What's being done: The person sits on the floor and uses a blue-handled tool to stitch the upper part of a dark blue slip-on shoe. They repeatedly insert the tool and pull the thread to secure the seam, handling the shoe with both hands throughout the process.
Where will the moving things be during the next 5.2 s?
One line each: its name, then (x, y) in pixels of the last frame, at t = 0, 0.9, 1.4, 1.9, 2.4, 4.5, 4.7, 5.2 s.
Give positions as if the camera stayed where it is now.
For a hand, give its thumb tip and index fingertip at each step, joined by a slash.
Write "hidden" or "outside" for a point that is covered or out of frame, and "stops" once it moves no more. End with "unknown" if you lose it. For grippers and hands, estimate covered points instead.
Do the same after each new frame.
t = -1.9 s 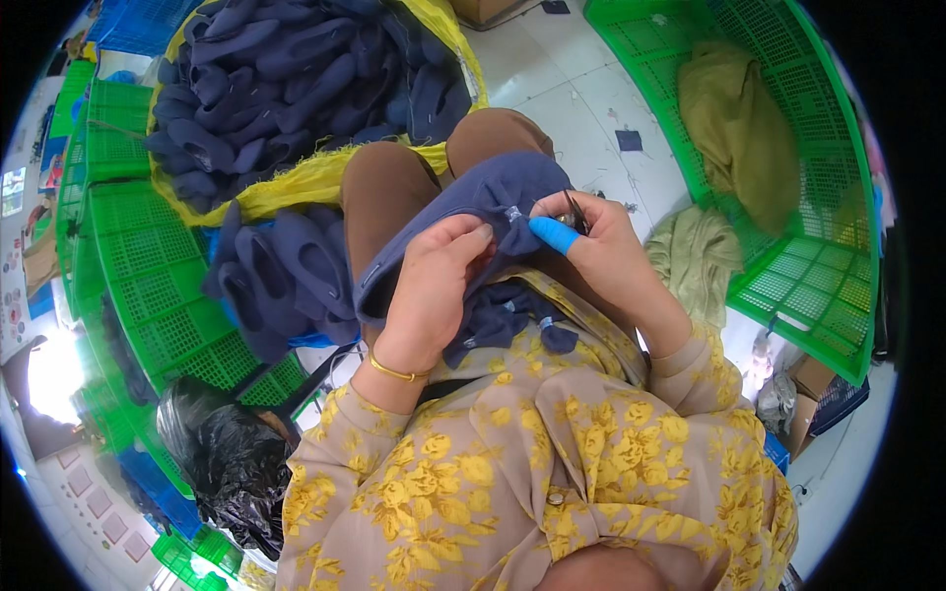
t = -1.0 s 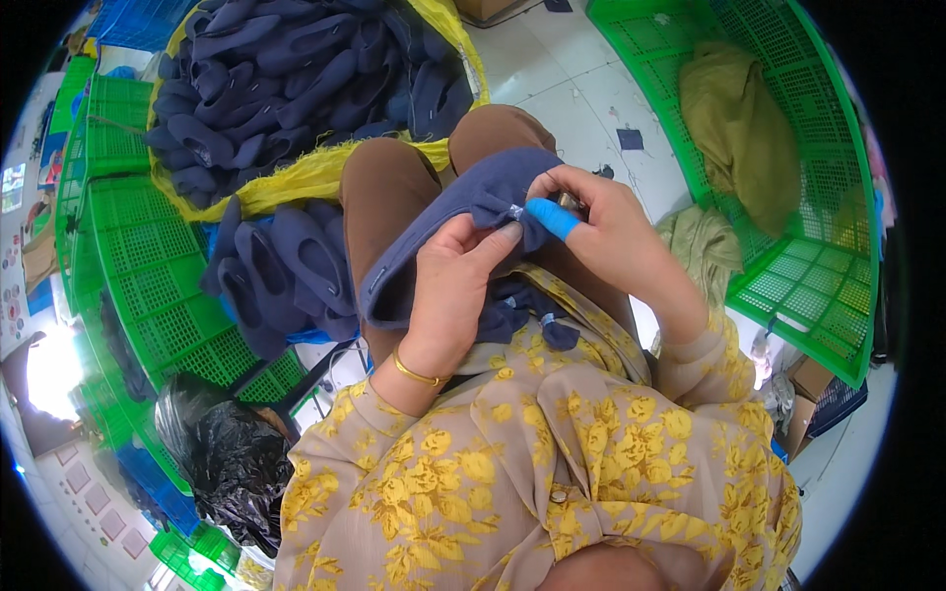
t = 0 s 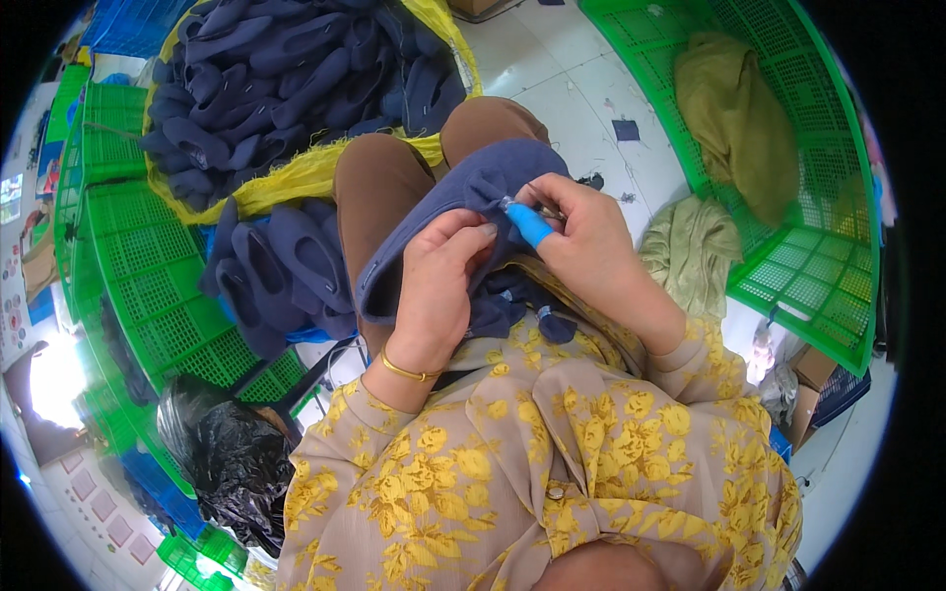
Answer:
dark blue slip-on shoe with bow: (448, 208) (462, 205) (463, 202) (462, 209) (461, 209) (458, 232) stops
black thread snips: (553, 216) (549, 231) (544, 234) (565, 249) (559, 245) hidden hidden hidden
left hand: (485, 228)/(492, 221) (499, 210)/(485, 230) (493, 212)/(481, 234) (490, 226)/(497, 223) (487, 230)/(495, 214) (494, 258)/(503, 238) stops
right hand: (525, 215)/(529, 205) (518, 235)/(527, 214) (518, 240)/(524, 212) (545, 263)/(526, 239) (542, 257)/(522, 230) (864, 183)/(854, 174) (624, 232)/(626, 215) (564, 266)/(561, 257)

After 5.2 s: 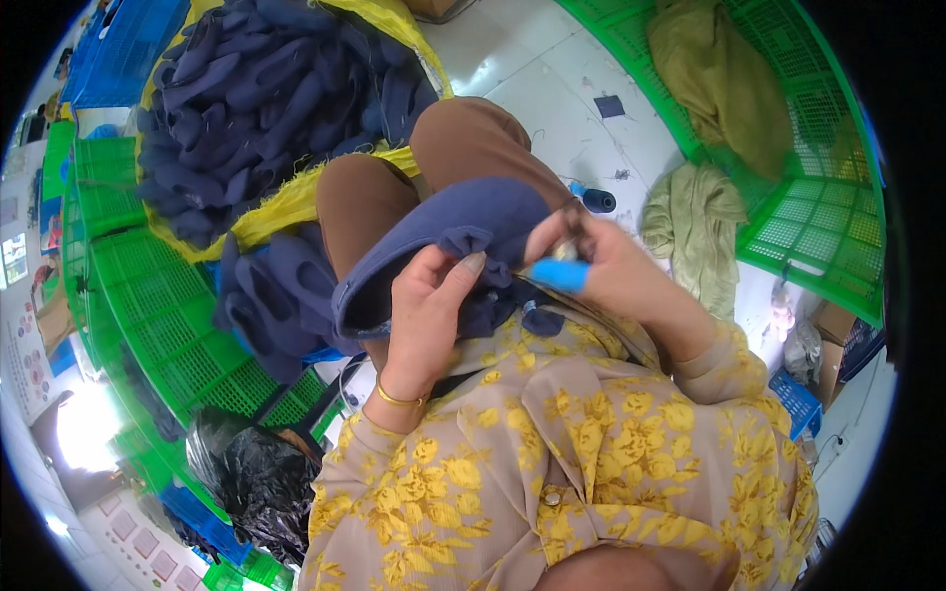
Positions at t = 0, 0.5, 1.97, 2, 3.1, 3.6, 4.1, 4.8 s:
black thread snips: hidden hidden (522, 287) (522, 287) (543, 227) (539, 222) (515, 229) (489, 256)
left hand: (475, 259)/(481, 245) (487, 258)/(493, 241) (488, 259)/(477, 264) (489, 259)/(478, 264) (481, 248)/(487, 252) (487, 243)/(496, 245) (486, 245)/(492, 244) (487, 253)/(493, 234)

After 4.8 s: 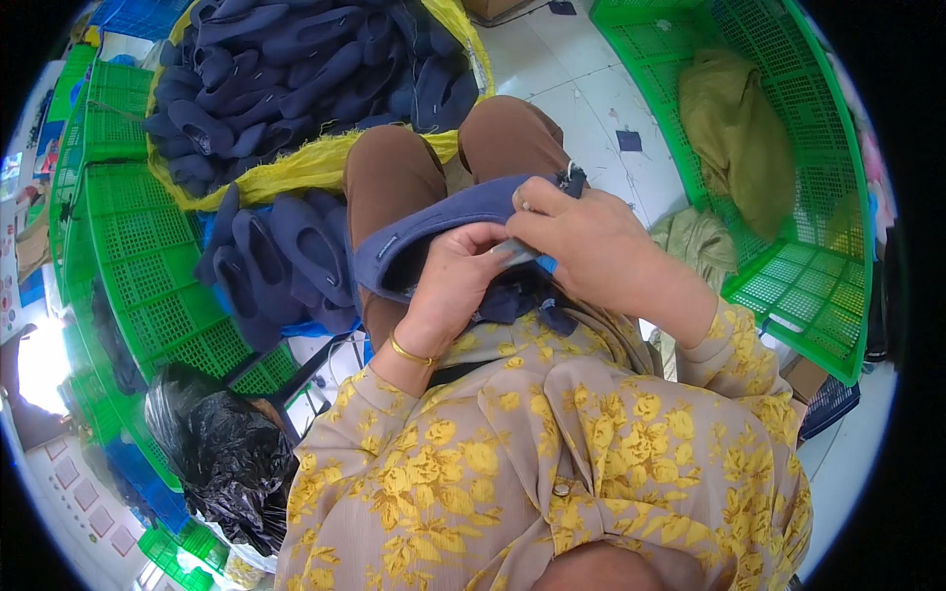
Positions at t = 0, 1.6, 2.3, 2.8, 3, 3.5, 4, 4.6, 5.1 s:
dark blue slip-on shoe with bow: (455, 222) (382, 220) (396, 223) (410, 217) (414, 216) (421, 216) (433, 216) stops
black thread snips: (526, 250) hidden (474, 287) (475, 301) (472, 305) (480, 307) (488, 309) stops
sewing needle with thread: hidden hidden (427, 300) (435, 312) (434, 316) (439, 319) (444, 318) hidden hidden
left hand: (516, 248)/(525, 231) (414, 314)/(409, 298) (412, 335)/(395, 316) (412, 337)/(401, 333) (413, 338)/(402, 335) (420, 335)/(405, 324) (431, 334)/(416, 302) (433, 330)/(422, 295) (433, 329)/(424, 292)

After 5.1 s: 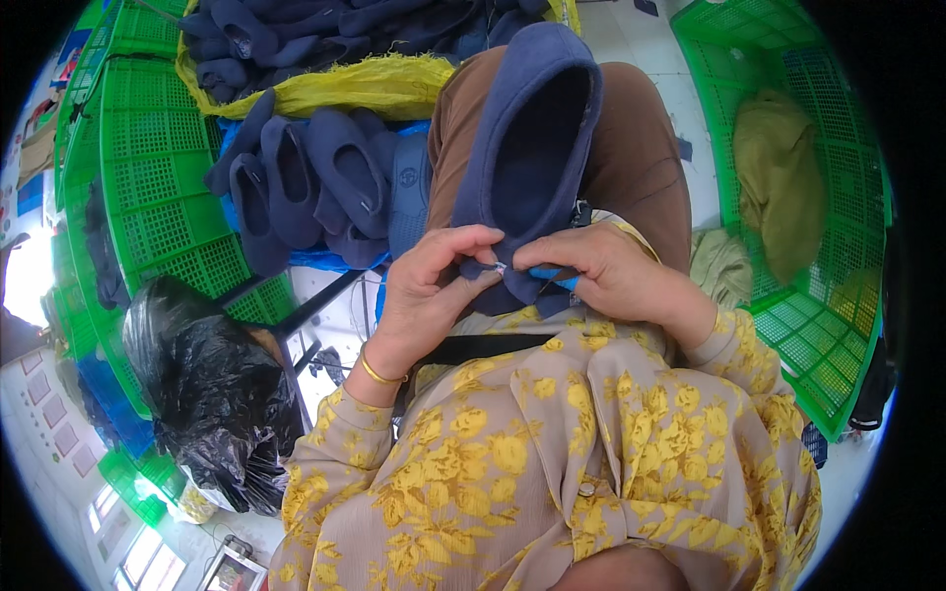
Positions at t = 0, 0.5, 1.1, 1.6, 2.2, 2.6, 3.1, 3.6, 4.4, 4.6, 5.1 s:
dark blue slip-on shoe with bow: (526, 163) (523, 163) (521, 154) (516, 152) (516, 154) (517, 157) (513, 155) (514, 156) (512, 157) (509, 155) (502, 152)
black thread snips: (563, 273) (553, 274) (528, 290) (528, 284) (526, 288) (580, 262) (573, 268) (561, 270) (549, 252) (542, 252) (520, 250)
left hand: (490, 281)/(493, 238) (489, 278)/(493, 235) (487, 271)/(487, 239) (479, 268)/(483, 252) (489, 272)/(496, 255) (485, 281)/(491, 269) stops
right hand: (570, 273)/(518, 259) (554, 274)/(525, 259) (532, 273)/(517, 262) (532, 268)/(523, 259) (526, 279)/(517, 260) (550, 271)/(544, 256) (541, 279)/(529, 260) (545, 279)/(529, 266) (550, 258)/(522, 244) (543, 257)/(515, 242) (531, 250)/(520, 233)

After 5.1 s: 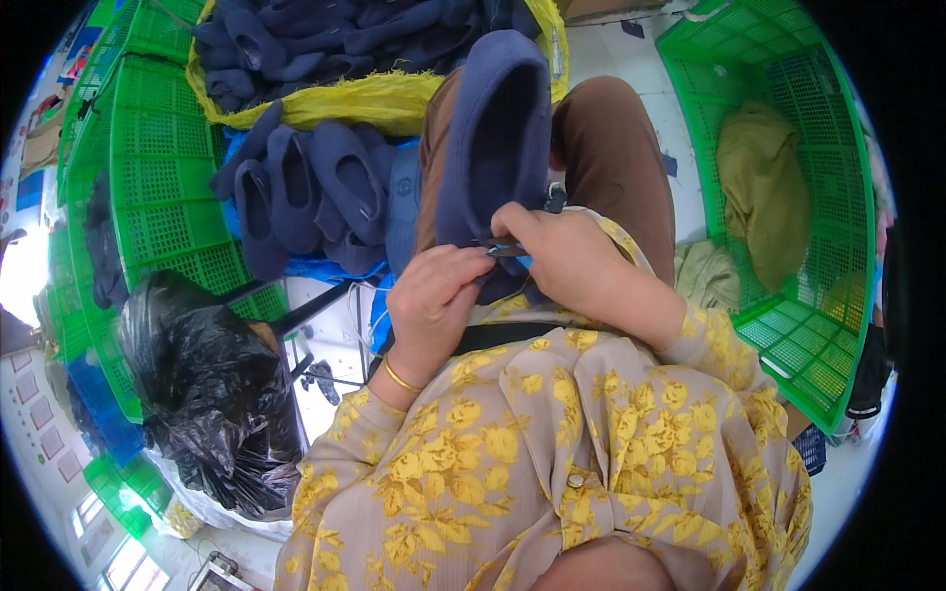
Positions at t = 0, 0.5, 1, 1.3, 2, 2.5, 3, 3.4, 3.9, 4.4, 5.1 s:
dark blue slip-on shoe with bow: (495, 157) (495, 160) (498, 158) (500, 156) (502, 156) (501, 156) (502, 158) (500, 157) (500, 157) (498, 136) (561, 163)
black thread snips: (511, 247) (490, 259) (576, 147) (549, 229) (522, 269) (520, 280) (517, 282) (524, 273) (512, 253) (583, 221) (712, 164)
left hand: (474, 279)/(484, 263) (472, 287)/(481, 270) (477, 282)/(487, 266) (478, 282)/(483, 265) (477, 283)/(484, 267) (469, 286)/(476, 267) (471, 285)/(481, 268) (475, 286)/(486, 267) (477, 281)/(486, 267) (481, 278)/(489, 263) (546, 203)/(545, 168)
right hand: (521, 247)/(511, 230) (509, 259)/(485, 241) (538, 153)/(527, 148) (533, 234)/(520, 222) (536, 270)/(529, 264) (534, 281)/(528, 266) (531, 284)/(516, 261) (529, 273)/(512, 244) (507, 267)/(491, 243) (490, 194)/(477, 178) (665, 156)/(658, 145)

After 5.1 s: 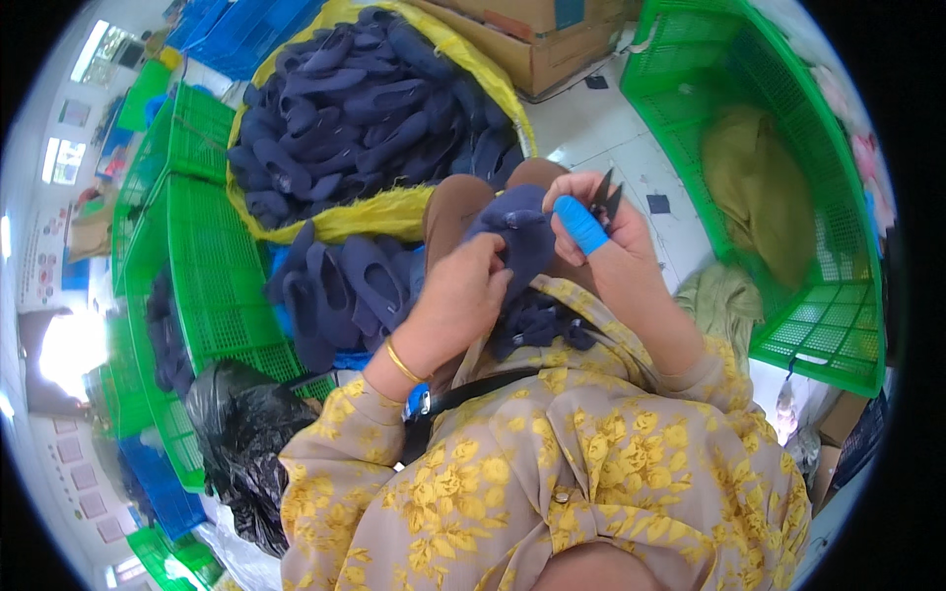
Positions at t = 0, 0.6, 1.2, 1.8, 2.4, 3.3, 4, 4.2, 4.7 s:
dark blue slip-on shoe with bow: (511, 244) (505, 277) (530, 282) (520, 277) (523, 275) (533, 279) (534, 289) (539, 289) (530, 280)
black thread snips: (602, 205) (611, 263) (614, 258) (617, 253) (583, 280) (590, 296) (595, 307) stops
left hand: (506, 278)/(500, 251) (499, 215)/(497, 211) (526, 236)/(523, 217) (511, 263)/(516, 251) (517, 267)/(516, 255) (528, 273)/(529, 258) (539, 272)/(556, 262) (546, 265)/(556, 256) (477, 191)/(485, 197)
right hand: (558, 216)/(549, 211) (582, 263)/(575, 267) (795, 329)/(794, 334) (577, 260)/(570, 274) (560, 287)/(571, 276) (567, 289)/(551, 281) (573, 298)/(557, 299) stops

